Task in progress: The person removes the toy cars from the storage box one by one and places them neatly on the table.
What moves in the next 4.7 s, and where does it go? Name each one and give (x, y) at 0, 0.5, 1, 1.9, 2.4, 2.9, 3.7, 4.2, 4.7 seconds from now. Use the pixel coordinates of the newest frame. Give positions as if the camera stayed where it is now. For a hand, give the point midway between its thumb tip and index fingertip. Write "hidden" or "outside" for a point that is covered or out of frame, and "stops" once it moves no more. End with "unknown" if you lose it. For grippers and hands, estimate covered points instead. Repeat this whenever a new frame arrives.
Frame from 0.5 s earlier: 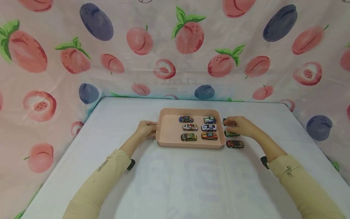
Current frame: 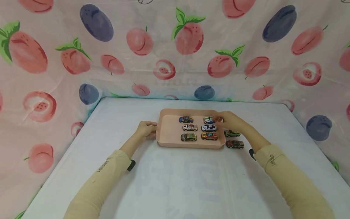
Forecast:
blue and orange toy car: (186, 120) (186, 120) (186, 120) (186, 120) (185, 120) (186, 120) (189, 116) (195, 118) (207, 120)
right hand: (214, 122) (204, 118) (194, 116) (186, 118) (187, 121) (190, 121) (189, 117) (195, 120) (206, 120)

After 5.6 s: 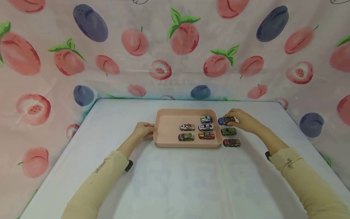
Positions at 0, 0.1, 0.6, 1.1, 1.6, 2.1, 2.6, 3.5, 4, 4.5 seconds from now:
blue and orange toy car: (227, 120) (228, 121) (241, 120) (248, 120) (245, 122) stops
right hand: (226, 122) (229, 121) (241, 121) (247, 121) (246, 121) (245, 123) (244, 121) (228, 116) (220, 115) (209, 117)

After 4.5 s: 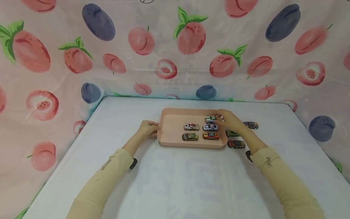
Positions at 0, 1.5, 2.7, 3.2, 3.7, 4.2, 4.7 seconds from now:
white and red toy car: (191, 127) (191, 127) (192, 127) (191, 123) (192, 120) (198, 120) (206, 121)
right hand: (214, 118) (190, 125) (191, 127) (191, 125) (192, 122) (198, 121) (205, 122)

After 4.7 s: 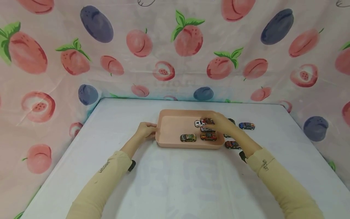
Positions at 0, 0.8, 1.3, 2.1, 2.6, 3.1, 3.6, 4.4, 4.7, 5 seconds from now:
white and red toy car: (203, 122) (219, 128) (233, 129) (250, 132) (251, 133) stops
right hand: (203, 123) (218, 128) (232, 130) (249, 133) (251, 134) (251, 134) (236, 128) (195, 130) (191, 133) (190, 136)

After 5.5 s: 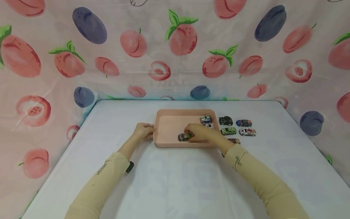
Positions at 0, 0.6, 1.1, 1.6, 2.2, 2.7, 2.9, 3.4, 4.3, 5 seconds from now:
olive green patterned toy car: (186, 137) (185, 136) (189, 133) (203, 134) (225, 136) (240, 137) (247, 137) (252, 141) stops
right hand: (187, 137) (188, 137) (191, 134) (206, 134) (228, 137) (242, 138) (249, 139) (254, 142) (254, 144) (246, 132)

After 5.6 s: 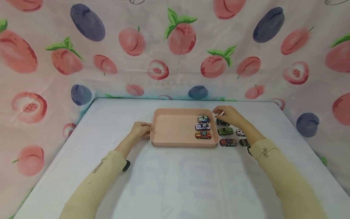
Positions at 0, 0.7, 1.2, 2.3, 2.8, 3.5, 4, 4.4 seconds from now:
white and green striped toy car: (203, 119) (203, 119) (203, 119) (203, 116) (210, 117) (224, 120) (240, 121) (250, 121)
right hand: (215, 115) (204, 114) (203, 118) (201, 117) (209, 117) (223, 120) (239, 121) (249, 122)

